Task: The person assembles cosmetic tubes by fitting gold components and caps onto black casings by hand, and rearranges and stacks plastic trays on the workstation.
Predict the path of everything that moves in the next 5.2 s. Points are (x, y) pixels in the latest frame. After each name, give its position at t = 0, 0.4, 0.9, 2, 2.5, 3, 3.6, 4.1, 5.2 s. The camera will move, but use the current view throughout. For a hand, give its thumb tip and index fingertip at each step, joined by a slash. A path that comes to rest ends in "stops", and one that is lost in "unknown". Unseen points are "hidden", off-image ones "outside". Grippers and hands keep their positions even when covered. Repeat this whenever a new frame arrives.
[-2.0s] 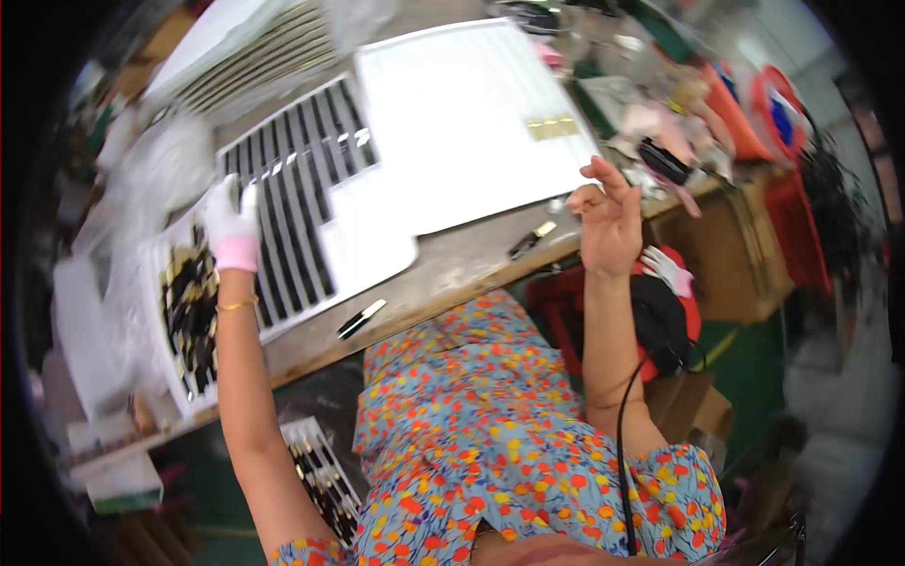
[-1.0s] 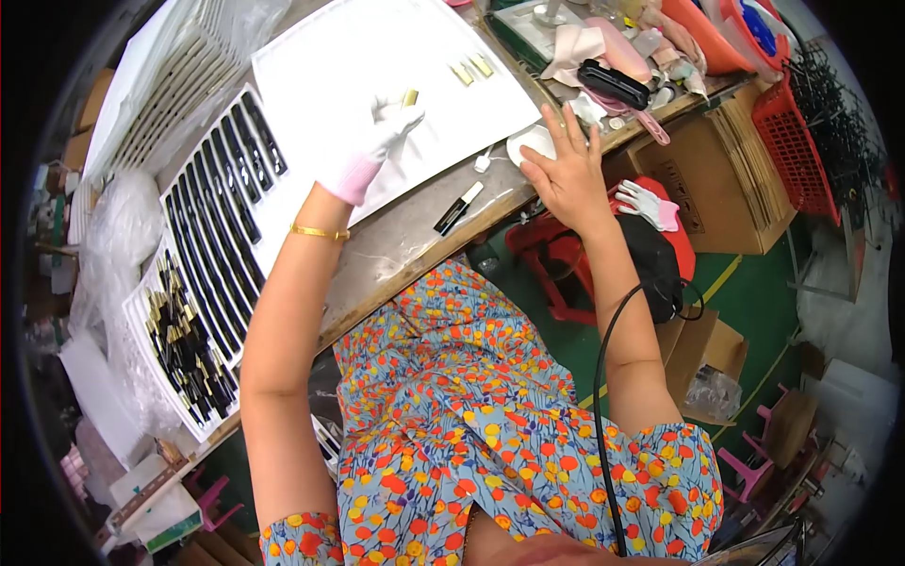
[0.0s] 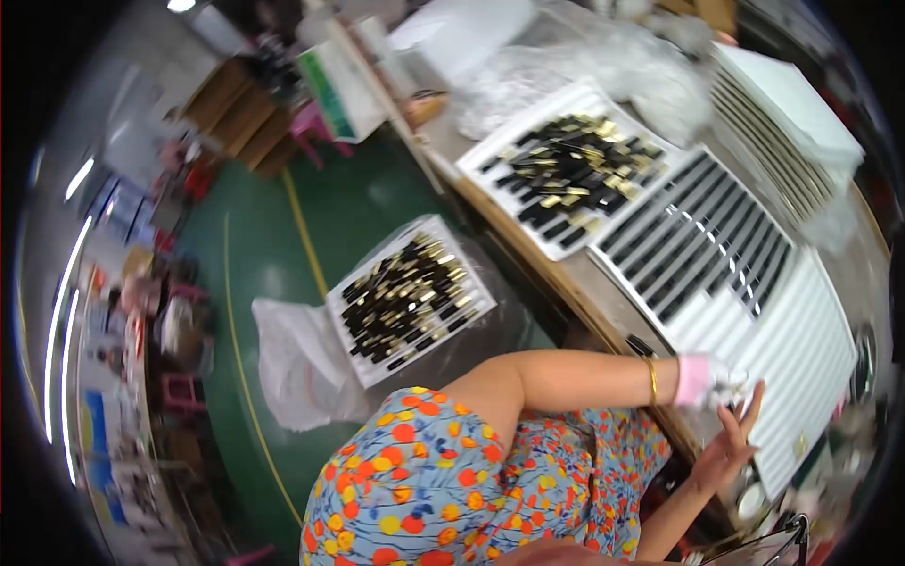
gold and white tube insert: (743, 395) (718, 379) (726, 380) (727, 450) (722, 461) (760, 433) (760, 425) hidden hidden
left hand: (744, 372)/(740, 384) (729, 357)/(725, 370) (723, 362)/(728, 367) (723, 287)/(717, 274) (730, 290)/(723, 279) (721, 402)/(730, 399) (719, 407)/(711, 416) (633, 198)/(632, 196) (811, 429)/(814, 442)
right hand: (757, 448)/(727, 408) (715, 435)/(727, 386) (729, 422)/(735, 387) (783, 435)/(769, 408) (770, 444)/(753, 418) (812, 435)/(807, 406) (805, 438)/(795, 406) (807, 457)/(811, 416) (763, 565)/(773, 545)

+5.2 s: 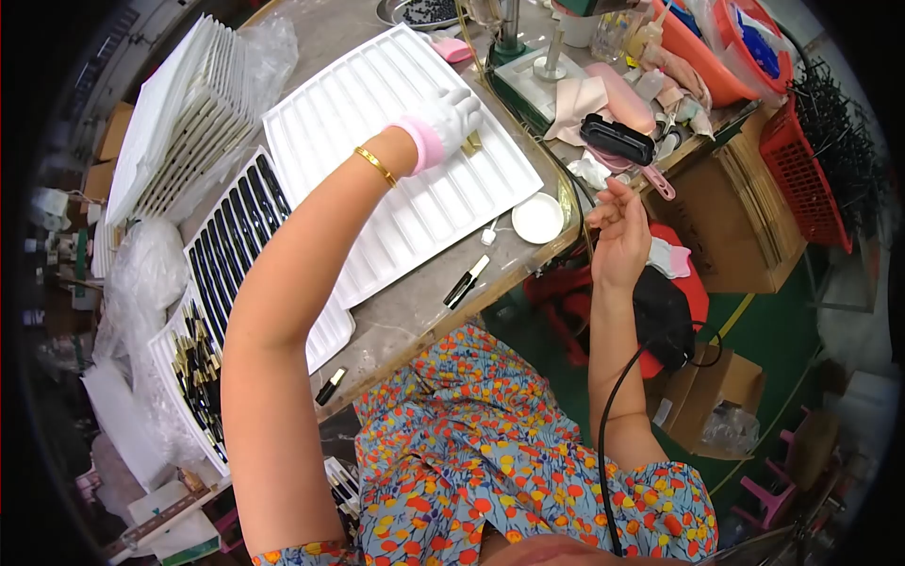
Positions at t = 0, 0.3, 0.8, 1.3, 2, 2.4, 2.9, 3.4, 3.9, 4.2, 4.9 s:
gold and white tube insert: hidden hidden (459, 162) (281, 263) (290, 340) (277, 353) (297, 355) (305, 352) (314, 351) (336, 359) (356, 367)
gold and white tube insert: (474, 140) (474, 140) (465, 146) (284, 252) (296, 306) stops
left hand: (449, 129)/(474, 116) (459, 142)/(475, 125) (442, 142)/(448, 134) (292, 266)/(289, 257) (269, 330)/(295, 315) (272, 345)/(290, 324) (287, 350)/(307, 338) (296, 350)/(308, 331) (303, 346)/(314, 326) (328, 350)/(345, 351) (301, 354)/(287, 355)
right hand: (640, 200)/(612, 181) (589, 218)/(576, 199) (528, 247)/(534, 223) (530, 231)/(530, 221) (352, 327)/(333, 332) (330, 337)/(317, 350) (310, 389)/(297, 375) (320, 356)/(298, 381) (318, 402)/(308, 376) (325, 325)/(303, 315) (365, 256)/(325, 284)

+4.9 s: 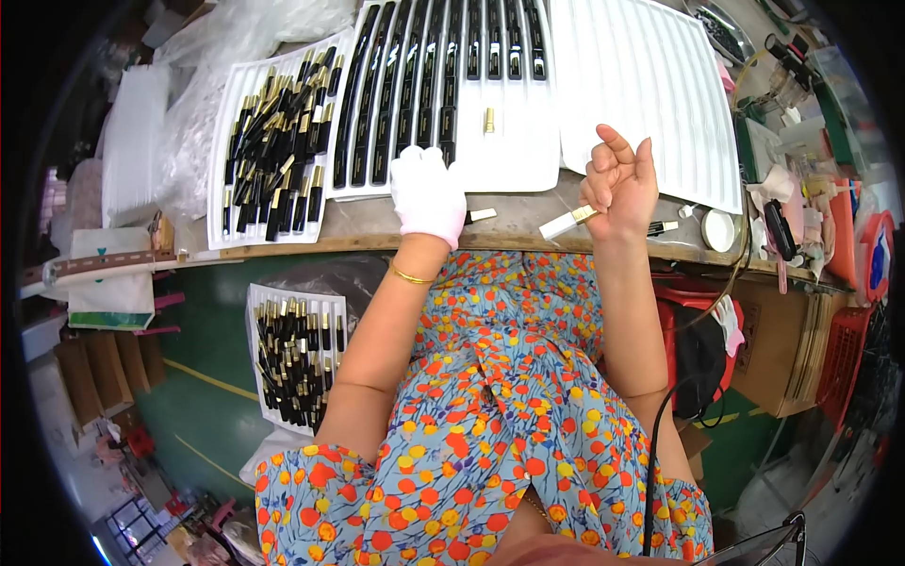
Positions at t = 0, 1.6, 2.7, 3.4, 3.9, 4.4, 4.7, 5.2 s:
gold and white tube insert: (568, 221) (429, 140) hidden hidden hidden hidden hidden hidden
gold and white tube insert: (489, 123) (489, 123) (498, 130) (529, 173) (532, 158) (542, 166) (554, 179) (555, 176)
black tube casing: (447, 156) (399, 157) hidden hidden hidden hidden hidden hidden
left hand: (457, 168)/(439, 157) (402, 185)/(410, 162) (519, 135)/(501, 120) (520, 130)/(542, 129) (527, 131)/(543, 132) (527, 135)/(546, 130) (530, 130)/(556, 127) (542, 151)/(560, 154)
right hand: (647, 143)/(600, 128) (651, 123)/(583, 87) (685, 168)/(653, 139) (571, 225)/(540, 177) (667, 193)/(559, 170) (649, 220)/(560, 167) (596, 237)/(542, 188) (593, 258)/(571, 185)

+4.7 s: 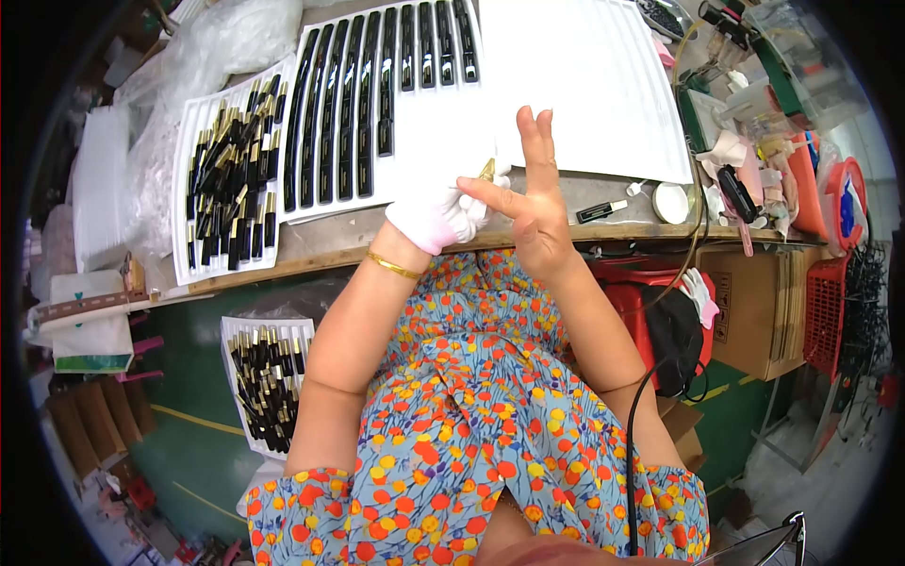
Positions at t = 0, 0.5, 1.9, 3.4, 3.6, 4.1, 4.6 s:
gold and white tube insert: (485, 174) (486, 170) (535, 200) (540, 186) (533, 181) (525, 169) (518, 187)
black tube casing: (385, 139) (385, 139) hidden (439, 175) (459, 197) (488, 209) (492, 201)
left hand: (456, 130)/(482, 123) (468, 149)/(488, 148) (426, 139)/(418, 134) (436, 176)/(451, 167) (451, 180)/(474, 186) (487, 197)/(500, 214) (484, 203)/(489, 218)
right hand: (521, 221)/(466, 184) (522, 243)/(493, 176) (600, 123)/(560, 114) (628, 118)/(591, 107) (621, 111)/(584, 100) (608, 100)/(564, 92) (613, 105)/(524, 95)

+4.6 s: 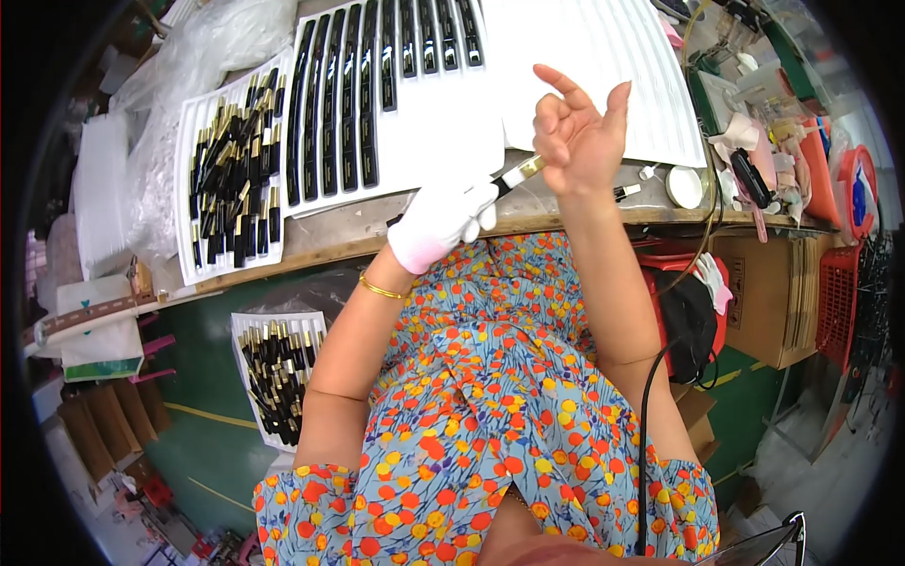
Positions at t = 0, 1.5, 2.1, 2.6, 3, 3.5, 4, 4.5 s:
empty white plastic tray: (591, 74) (622, 23) hidden hidden hidden hidden hidden hidden
left hand: (491, 188)/(496, 204) (561, 28)/(548, 30) outside outside unknown
right hand: (622, 85)/(528, 76) (757, 200)/(727, 140) (758, 184)/(723, 129) (765, 170)/(735, 120) (756, 152)/(723, 106) (758, 151)/(727, 106) (753, 153)/(720, 107) (757, 162)/(722, 115)

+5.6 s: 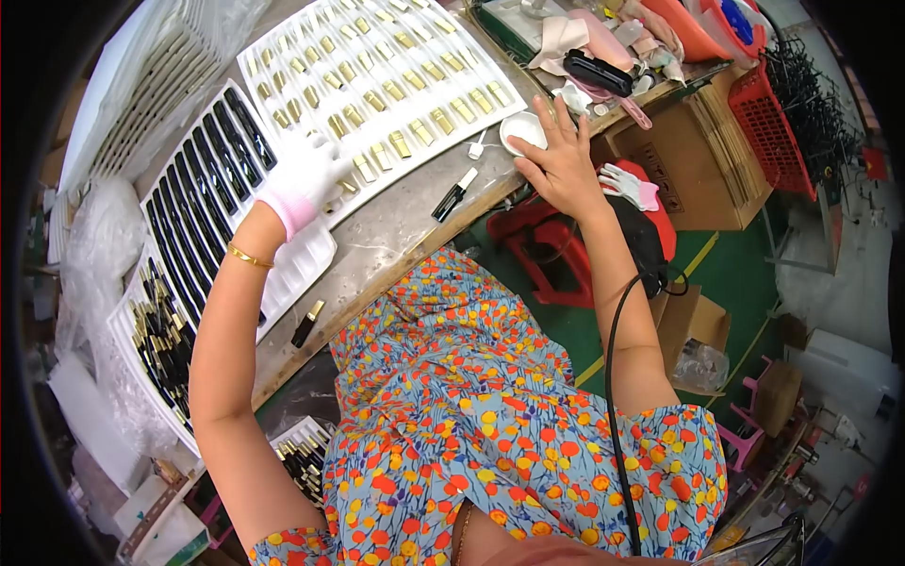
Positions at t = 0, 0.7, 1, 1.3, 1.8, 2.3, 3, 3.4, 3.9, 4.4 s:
gold and white tube insert: (344, 181) (329, 193) (322, 199) (324, 214) (325, 222) (329, 221) (375, 266) (399, 247) (387, 231) (349, 208)
black tube casing: (226, 241) (226, 241) (226, 241) (226, 241) (226, 241) (226, 241) (226, 241) (226, 241) (232, 226) (326, 259)
left hand: (332, 187)/(340, 172) (310, 180)/(317, 167) (300, 183)/(316, 170) (304, 212)/(323, 199) (301, 213)/(309, 193) (305, 208)/(314, 196) (357, 257)/(368, 260) (234, 236)/(226, 245) (237, 234)/(228, 227) (317, 259)/(324, 229)
right hand: (519, 162)/(517, 142) (522, 142)/(525, 132) (498, 131)/(467, 132) (376, 233)/(334, 221) (371, 259)/(325, 269) (364, 279)/(323, 254) (350, 156)/(310, 203) (411, 119)/(353, 152) (417, 111)/(361, 132) (367, 89)/(319, 116)

